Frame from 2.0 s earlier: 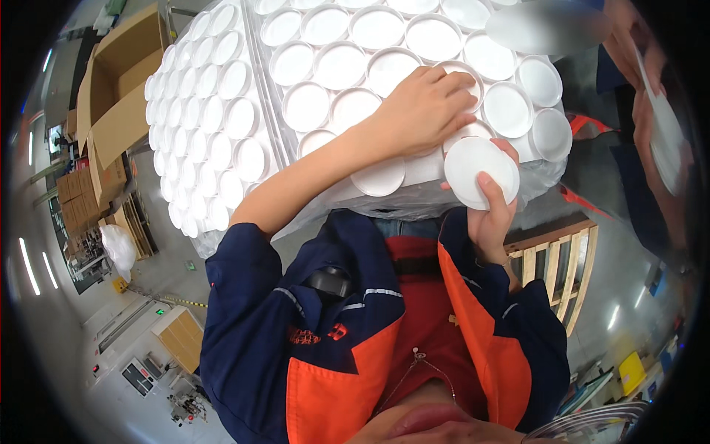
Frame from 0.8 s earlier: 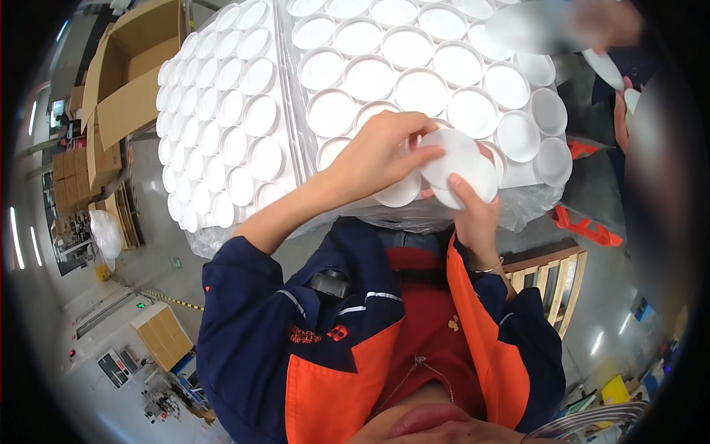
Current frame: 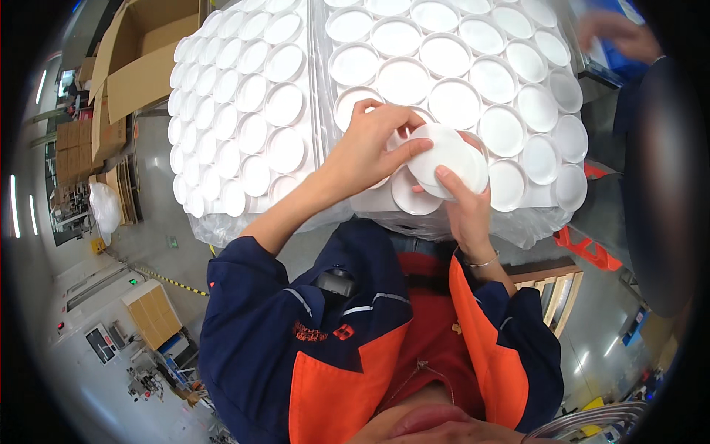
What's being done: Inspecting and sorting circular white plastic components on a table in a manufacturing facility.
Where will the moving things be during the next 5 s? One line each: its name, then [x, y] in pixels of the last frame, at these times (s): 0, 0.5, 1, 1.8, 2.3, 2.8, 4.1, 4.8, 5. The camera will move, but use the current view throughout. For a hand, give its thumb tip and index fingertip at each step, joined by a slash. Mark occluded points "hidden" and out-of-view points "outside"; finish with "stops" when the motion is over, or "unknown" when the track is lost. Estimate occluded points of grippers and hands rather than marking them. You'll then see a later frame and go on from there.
stack of white round liners: [456, 170] [444, 166] [451, 156] [436, 153] [448, 158] [451, 159] [478, 148] [483, 121] [480, 124]
white round liner: [435, 153] [361, 112] [359, 110] [359, 110] hidden hidden hidden hidden hidden
white round liner: hidden hidden [379, 39] [351, 27] [351, 25] [351, 25] hidden hidden hidden
white round liner: hidden hidden hidden hidden [411, 102] [397, 36] hidden hidden hidden
white round liner: hidden hidden hidden hidden hidden hidden hidden [449, 32] [435, 20]
left hand: [416, 138]/[418, 125] [360, 84]/[359, 79] [349, 47]/[354, 35] [361, 47]/[358, 31] [385, 79]/[384, 78] [410, 53]/[406, 40] [456, 86]/[451, 68] [426, 20]/[430, 18] [433, 33]/[437, 30]
right hand: [442, 170]/[451, 130] [438, 169]/[439, 127] [446, 156]/[443, 112] [436, 159]/[428, 113] [440, 152]/[442, 116] [446, 160]/[441, 121] [481, 153]/[483, 107] [479, 120]/[489, 92] [480, 123]/[487, 95]

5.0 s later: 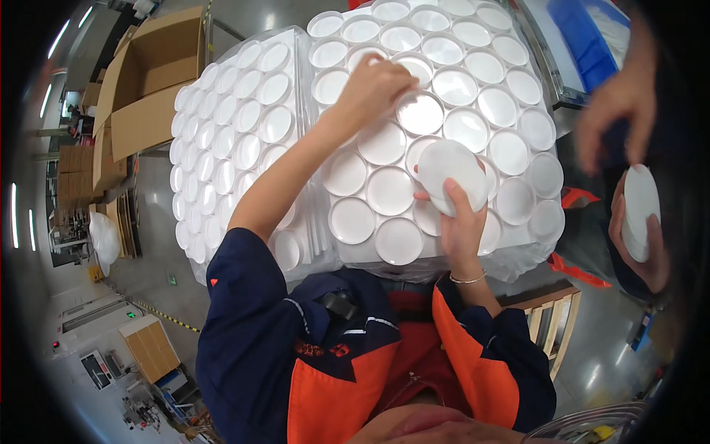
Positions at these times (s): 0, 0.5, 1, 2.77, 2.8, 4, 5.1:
stack of white round liners: [451, 176] [445, 174] [441, 179] [432, 174] [430, 177] [426, 178] [576, 225]
left hand: [409, 89]/[412, 84] [431, 92]/[427, 80] [366, 63]/[365, 62] [353, 31]/[355, 31] [350, 18]/[351, 17] [334, 29]/[332, 29] [339, 35]/[332, 15]
right hand: [450, 177]/[458, 147] [444, 175]/[451, 148] [444, 176]/[439, 141] [429, 170]/[428, 145] [428, 171]/[427, 145] [425, 169]/[419, 144] [555, 269]/[555, 223]

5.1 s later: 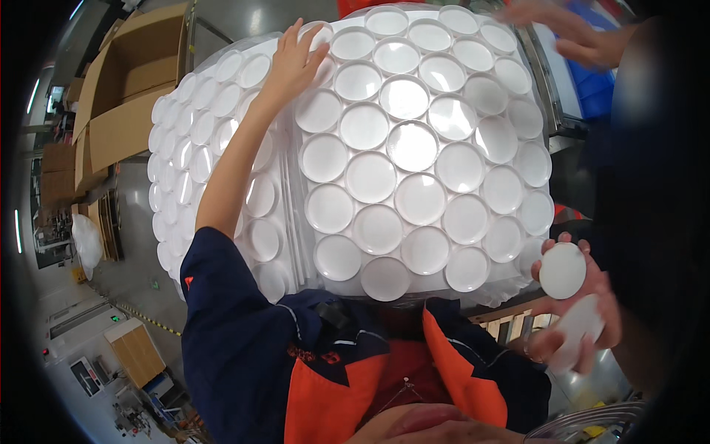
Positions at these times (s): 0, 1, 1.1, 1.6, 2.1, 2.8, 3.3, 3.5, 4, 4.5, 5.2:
white sheet covered with plastic lids: [414, 151] [414, 151] [414, 151] [414, 151] [425, 166] [417, 171] [421, 170] [420, 171] [419, 168] [410, 169] [410, 167]
left hand: [326, 48]/[320, 24] [290, 80]/[288, 71] [290, 74]/[288, 66] [297, 29]/[296, 36] [279, 25]/[281, 33] [275, 5]/[277, 14] [270, 14]/[273, 21] [270, 14]/[272, 21] [269, 14]/[271, 21] [267, 12]/[269, 18] outside
right hand: [538, 310]/[542, 267] [561, 260]/[567, 245] [563, 256]/[564, 245] [556, 258]/[552, 251] [544, 262]/[539, 267] [565, 262]/[560, 271] [548, 263]/[543, 260] [537, 262]/[540, 255] [551, 237]/[544, 247] [554, 256]/[549, 267] [584, 258]/[578, 269]

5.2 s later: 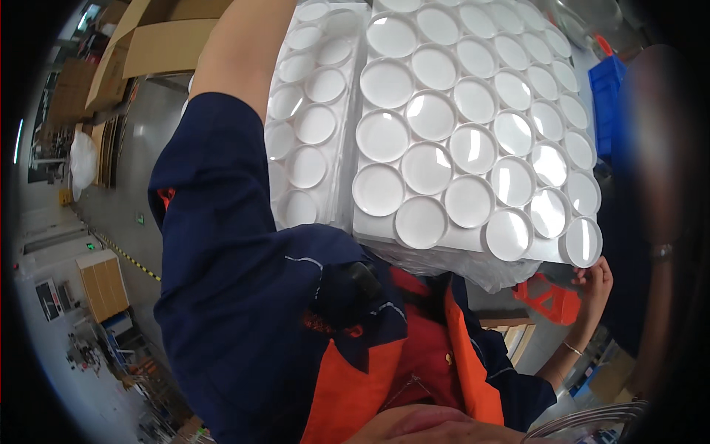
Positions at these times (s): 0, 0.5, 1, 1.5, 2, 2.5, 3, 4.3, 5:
white sheet covered with plastic lids: [472, 128] [459, 125] [319, 96] [294, 112] [291, 117] [291, 139] [294, 131] [287, 120] [286, 142]
left hand: outside outside [203, 8]/[203, 14] [196, 29]/[197, 34] [206, 31]/[211, 39] [170, 95]/[177, 85] [195, 206]/[204, 208] [187, 165]/[193, 155] [201, 200]/[197, 190]
right hand: [594, 259]/[587, 268] [604, 232]/[597, 240] [491, 174]/[488, 185] [383, 218]/[384, 227] [363, 236]/[366, 247] [370, 231]/[370, 241] [377, 219]/[376, 230] [362, 202]/[360, 212] [365, 201]/[366, 210]

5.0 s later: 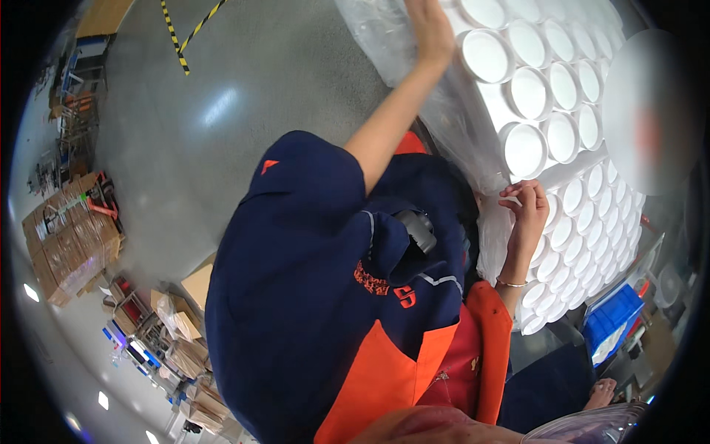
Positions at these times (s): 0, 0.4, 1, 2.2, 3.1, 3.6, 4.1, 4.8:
white sheet covered with plastic lids: [532, 67] [535, 79] [540, 88] [543, 35] [536, 25] [537, 23] [538, 24] [573, 51]
left hand: outside [438, 8]/outside [434, 10]/outside outside unknown
right hand: [525, 180]/[515, 184] [521, 180]/[512, 186] [519, 181]/[510, 186] [529, 157]/[515, 156] [573, 135]/[563, 138] [571, 137]/[563, 142] [571, 135]/[564, 138] [573, 146]/[566, 139]

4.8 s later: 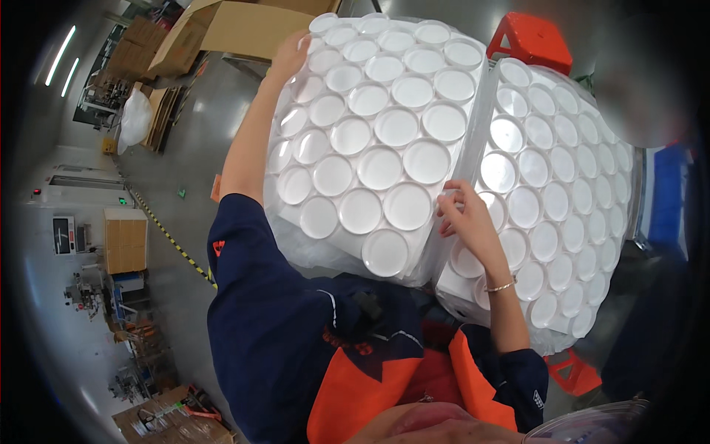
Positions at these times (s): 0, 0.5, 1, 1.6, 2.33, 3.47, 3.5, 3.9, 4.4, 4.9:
white sheet covered with plastic lids: [372, 139] [380, 162] stops
stack of white round liners: hidden hidden hidden [621, 342] [514, 319] [515, 326] [515, 325] [495, 315] [502, 310] [506, 308]
white round liner: hidden hidden hidden hidden hidden hidden hidden [485, 281] [460, 245] [461, 245]
left hand: [307, 37]/[303, 30] [328, 29]/[319, 17] [424, 218]/[451, 188] [473, 291]/[501, 274] [484, 334]/[505, 326] [483, 310]/[504, 292] [485, 311]/[507, 292] [468, 262]/[472, 260] [454, 271]/[468, 252] [456, 270]/[473, 254]
right hand: [440, 198]/[442, 191] [564, 267]/[573, 243] [651, 337]/[656, 300] [640, 346]/[651, 312] [522, 322]/[521, 283] [519, 335]/[527, 299] [519, 334]/[527, 298] [494, 327]/[497, 286] [502, 320]/[509, 280] [508, 314]/[517, 277]

